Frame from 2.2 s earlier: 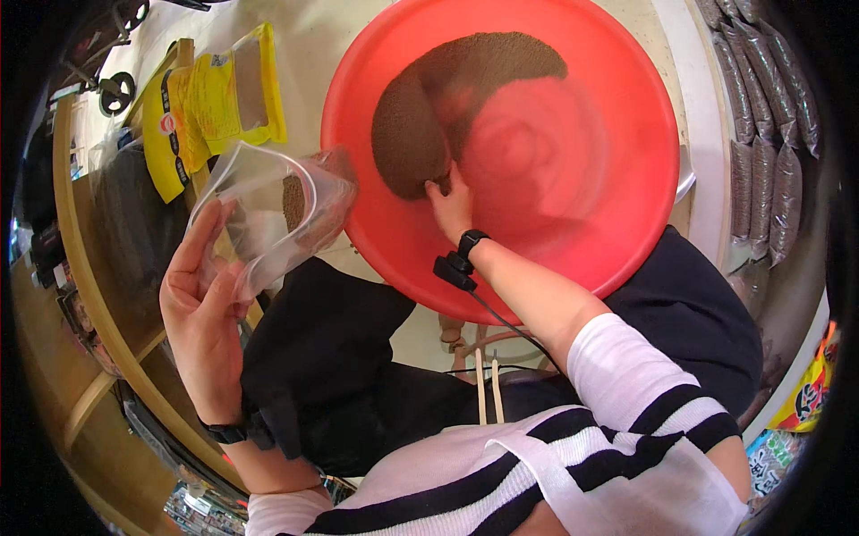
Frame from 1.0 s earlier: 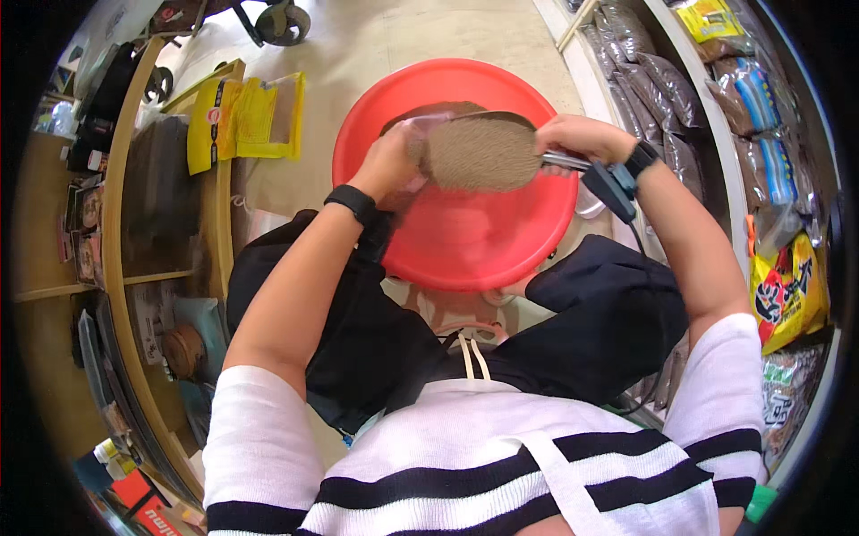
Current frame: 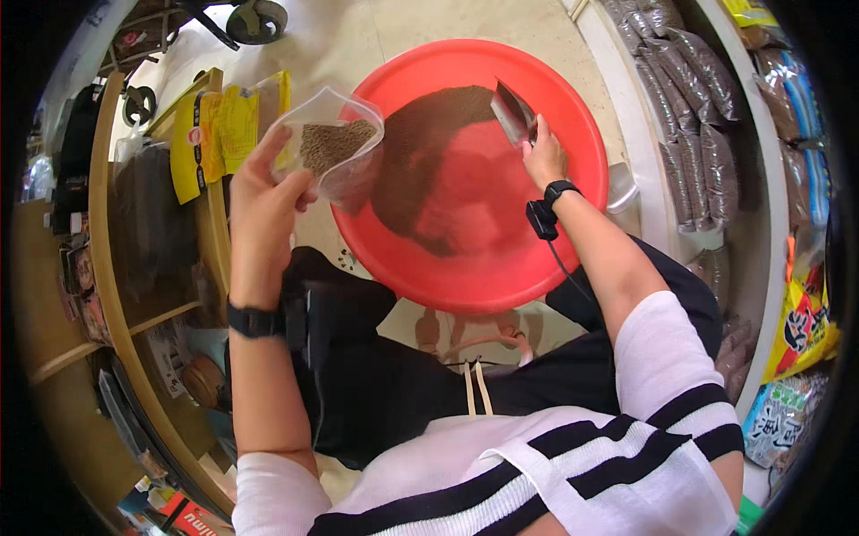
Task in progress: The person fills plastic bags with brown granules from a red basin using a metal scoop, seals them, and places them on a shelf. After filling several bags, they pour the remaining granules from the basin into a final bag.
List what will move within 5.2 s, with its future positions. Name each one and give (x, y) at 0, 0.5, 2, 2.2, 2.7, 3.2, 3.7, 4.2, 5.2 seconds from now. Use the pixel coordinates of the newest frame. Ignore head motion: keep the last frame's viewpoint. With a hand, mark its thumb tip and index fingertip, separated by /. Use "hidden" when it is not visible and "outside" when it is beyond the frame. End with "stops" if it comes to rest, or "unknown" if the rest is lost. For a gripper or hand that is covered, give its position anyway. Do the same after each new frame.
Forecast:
metal scoop: (513, 114) (473, 115) (473, 179) (532, 157) (543, 194) (555, 166) (462, 235) (412, 187) (558, 177)
large clear zip bag: (331, 147) (307, 169) (375, 160) (414, 165) (471, 203) (455, 188) (361, 135) (338, 164) (476, 195)
left hand: (310, 172)/(290, 128) (280, 191)/(263, 151) (352, 180)/(338, 135) (390, 178)/(380, 127) (463, 204)/(481, 160) (431, 191)/(446, 153) (340, 151)/(324, 110) (314, 187)/(303, 145) (469, 205)/(475, 164)
right hand: (527, 143)/(544, 117) (482, 148)/(496, 122) (526, 190)/(513, 186) (595, 172)/(583, 167) (611, 176)/(617, 191) (605, 177)/(595, 172) (498, 228)/(490, 224) (440, 203)/(434, 192) (625, 178)/(603, 174)

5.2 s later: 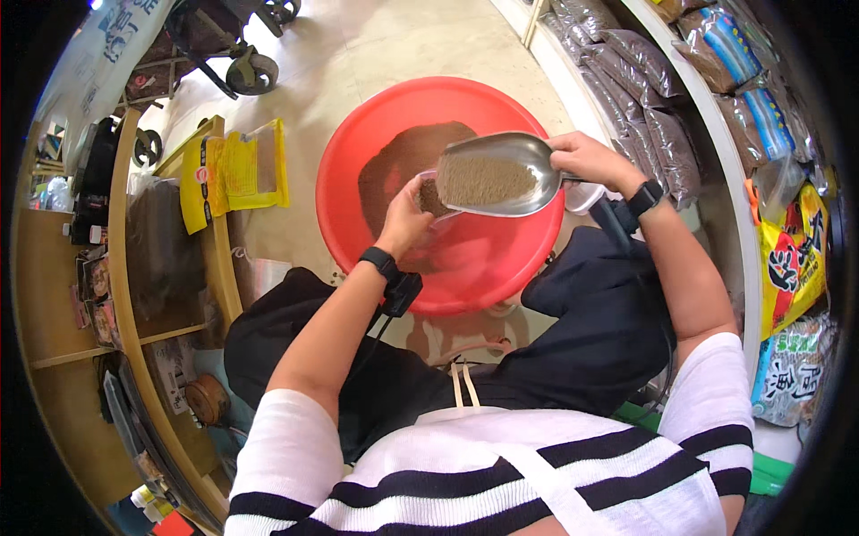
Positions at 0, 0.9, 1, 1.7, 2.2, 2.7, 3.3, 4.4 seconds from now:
metal scoop: (499, 174) (489, 200) (489, 196) (468, 166) stops
large clear zip bag: (438, 204) (437, 218) (435, 217) (437, 203) (435, 210) (445, 238) (447, 245) (440, 245)
left hand: (433, 212)/(434, 178) (430, 220)/(428, 189) (427, 220)/(426, 189) (438, 233)/(430, 231) (402, 230)/(398, 233) (409, 244)/(405, 245) (411, 242)/(411, 230) (421, 242)/(419, 239)
right hand: (556, 162)/(537, 164) (534, 192)/(517, 186) (535, 191)/(518, 186) (476, 161)/(481, 152) (468, 194)/(472, 195) (484, 230)/(483, 232) (486, 232)/(487, 234) (465, 237)/(462, 235)

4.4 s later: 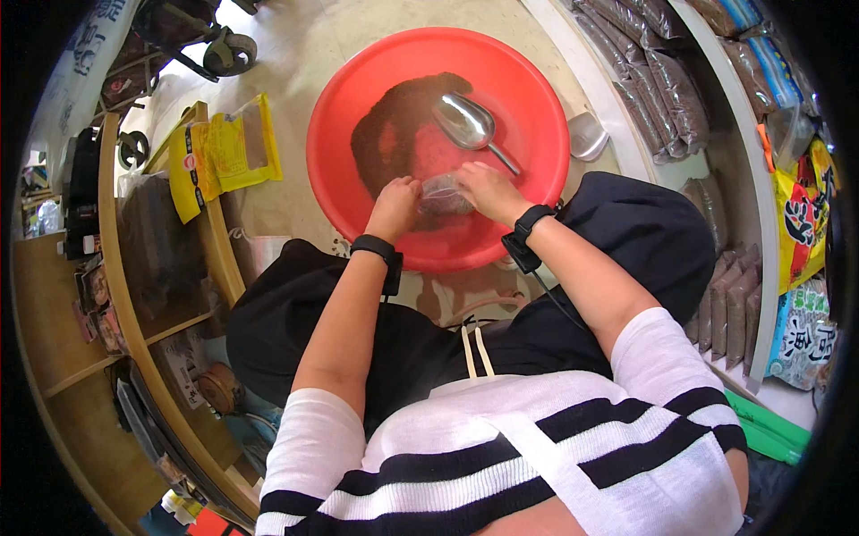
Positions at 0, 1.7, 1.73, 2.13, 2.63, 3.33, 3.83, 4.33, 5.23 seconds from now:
large clear zip bag: (442, 198) (455, 203) (454, 203) (442, 205) (488, 219) (593, 287) (709, 148) (702, 223) (708, 222)
left hand: (421, 197)/(419, 194) (400, 200)/(396, 200) (399, 200)/(395, 200) (389, 196)/(383, 196) (391, 210)/(409, 164) (493, 233)/(511, 163) (404, 198)/(436, 134) (422, 175)/(433, 134) (453, 194)/(451, 144)
right hand: (467, 187)/(464, 185) (471, 187)/(478, 184) (471, 190)/(479, 187) (452, 193)/(458, 192) (614, 172)/(559, 130) (621, 230)/(574, 191) (741, 170)/(723, 149) (675, 223)/(677, 225) unknown

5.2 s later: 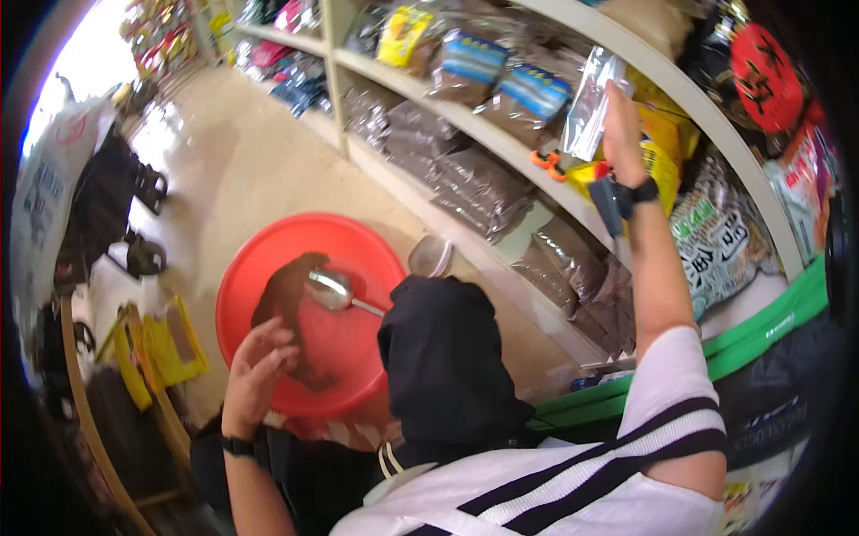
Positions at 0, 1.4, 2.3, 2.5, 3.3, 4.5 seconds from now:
metal scoop: (329, 289) (329, 289) (329, 289) (329, 289) (334, 289) (345, 261)
small clear zip bag: (591, 105) (306, 372) (280, 347) (294, 362) (244, 397) (144, 318)
red plastic basin: (315, 315) (315, 315) (315, 315) (315, 315) (316, 317) (248, 309)
left hand: (283, 347)/(280, 317) (306, 366)/(311, 368) (281, 371)/(280, 353) (286, 376)/(287, 360) (235, 382)/(251, 398) (188, 337)/(172, 324)
right hand: (603, 86)/(591, 87) (297, 356)/(317, 358) (281, 351)/(285, 345) (286, 320)/(276, 298) (369, 309)/(373, 299) (384, 269)/(392, 261)

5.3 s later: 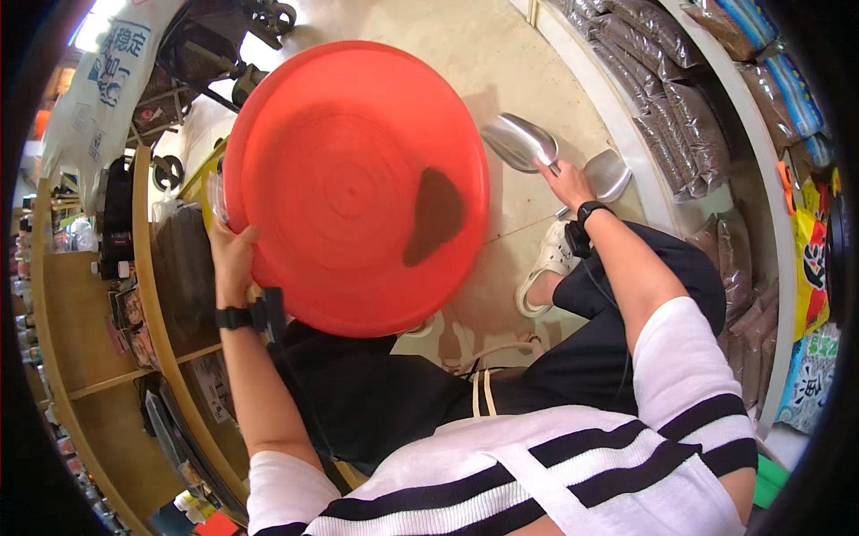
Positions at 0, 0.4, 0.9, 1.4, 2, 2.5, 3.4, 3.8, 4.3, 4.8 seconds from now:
metal scoop: (521, 143) (509, 137) (530, 163) (465, 158) (443, 186) (424, 251) (411, 209) (400, 199) (418, 227) (414, 240)
small clear zip bag: (216, 198) (197, 192) (204, 237) (202, 209) (220, 190) (236, 156) (247, 231) (293, 205) (347, 214) (380, 231)
red plastic basin: (356, 188) (356, 184) (351, 185) (357, 180) (353, 184) (361, 182) (386, 196) (377, 194) stops
left hand: (256, 225)/(247, 194) (261, 205)/(232, 186) (259, 247)/(223, 224) (260, 222)/(230, 200) (277, 183)/(247, 164) (291, 156)/(270, 137) (262, 229)/(273, 228) (302, 224)/(298, 233) (348, 240)/(343, 244) (376, 251)/(375, 242)
right hand: (543, 164)/(558, 174) (539, 158)/(547, 167) (545, 186)/(549, 190) (498, 175)/(500, 151) (482, 186)/(471, 166) (464, 234)/(459, 231) (451, 200)/(445, 201) (448, 193)/(442, 194) (472, 232)/(471, 234) (438, 239)/(450, 231)

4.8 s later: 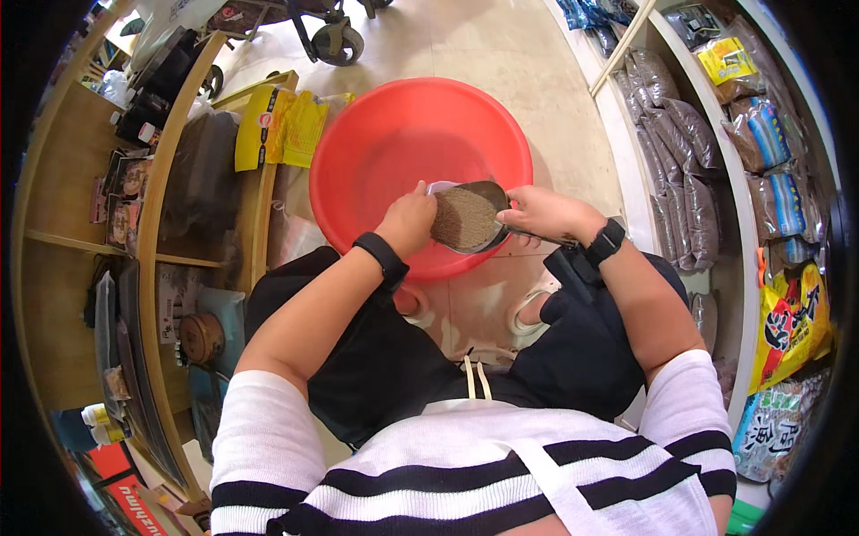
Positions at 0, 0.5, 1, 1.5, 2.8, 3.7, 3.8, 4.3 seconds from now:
metal scoop: (470, 217) (468, 216) (498, 188) (477, 134) (444, 160) (497, 186) (502, 186) (509, 171)
small clear zip bag: (438, 201) (432, 216) (424, 196) (424, 172) (254, 191) (312, 268) hidden hidden
red plastic basin: (421, 178) (421, 178) (421, 178) (421, 178) (421, 178) (421, 178) (418, 179) (414, 145)
left hand: (425, 217)/(428, 209) (418, 221)/(430, 198) (413, 203)/(425, 173) (417, 185)/(429, 150) (236, 208)/(228, 179) (313, 249)/(307, 242) (342, 237)/(336, 235) (322, 181)/(318, 162)
right hand: (504, 218)/(508, 218) (508, 212)/(510, 206) (538, 188)/(533, 176) (473, 164)/(480, 159) (466, 188)/(470, 183) (517, 191)/(526, 216) (524, 197)/(530, 219) (541, 190)/(540, 192)

